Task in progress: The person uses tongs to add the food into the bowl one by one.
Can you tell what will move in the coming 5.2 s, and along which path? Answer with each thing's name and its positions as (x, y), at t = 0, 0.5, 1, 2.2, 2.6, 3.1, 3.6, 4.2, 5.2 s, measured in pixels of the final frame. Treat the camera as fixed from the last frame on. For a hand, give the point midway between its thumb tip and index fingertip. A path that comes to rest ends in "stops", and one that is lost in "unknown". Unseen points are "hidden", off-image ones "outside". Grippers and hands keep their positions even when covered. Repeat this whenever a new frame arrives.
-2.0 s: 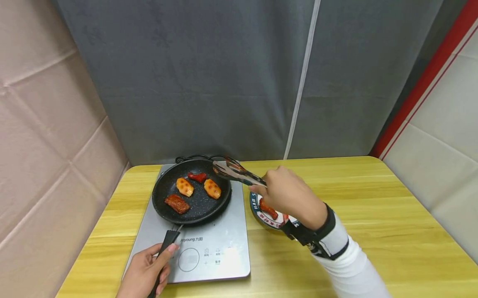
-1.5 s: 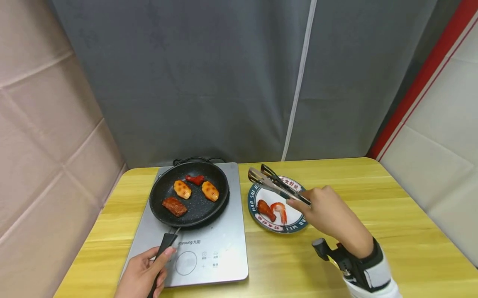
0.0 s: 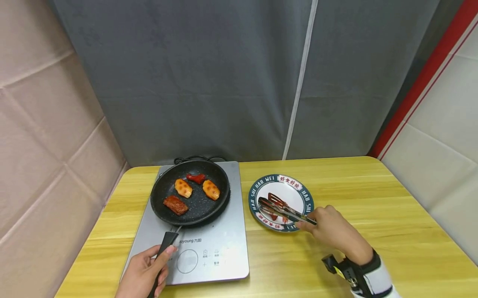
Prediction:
metal tongs: (289, 212) (289, 211) (287, 204) (218, 196) (215, 195) (214, 196) (214, 195) (239, 186) (309, 217)
reddish-brown chicken drumstick: (267, 208) (267, 204) (263, 194) (198, 192) stops
right hand: (302, 229) (306, 229) (303, 224) (232, 212) (226, 211) (225, 211) (225, 209) (254, 208) (321, 239)

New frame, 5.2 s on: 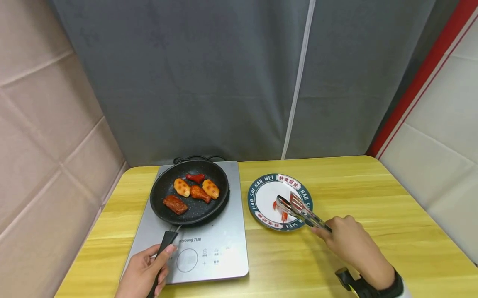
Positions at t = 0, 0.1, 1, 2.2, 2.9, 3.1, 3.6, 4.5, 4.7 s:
metal tongs: (308, 215) (308, 218) (306, 218) (297, 206) (234, 205) (225, 204) (218, 205) (227, 194) (246, 178)
orange and white shrimp: (281, 209) (281, 209) (282, 207) (263, 190) (198, 195) (191, 200) (194, 208) (197, 206) (197, 206)
right hand: (320, 237) (320, 239) (320, 242) (308, 226) (252, 224) (242, 221) (232, 216) (246, 210) (264, 198)

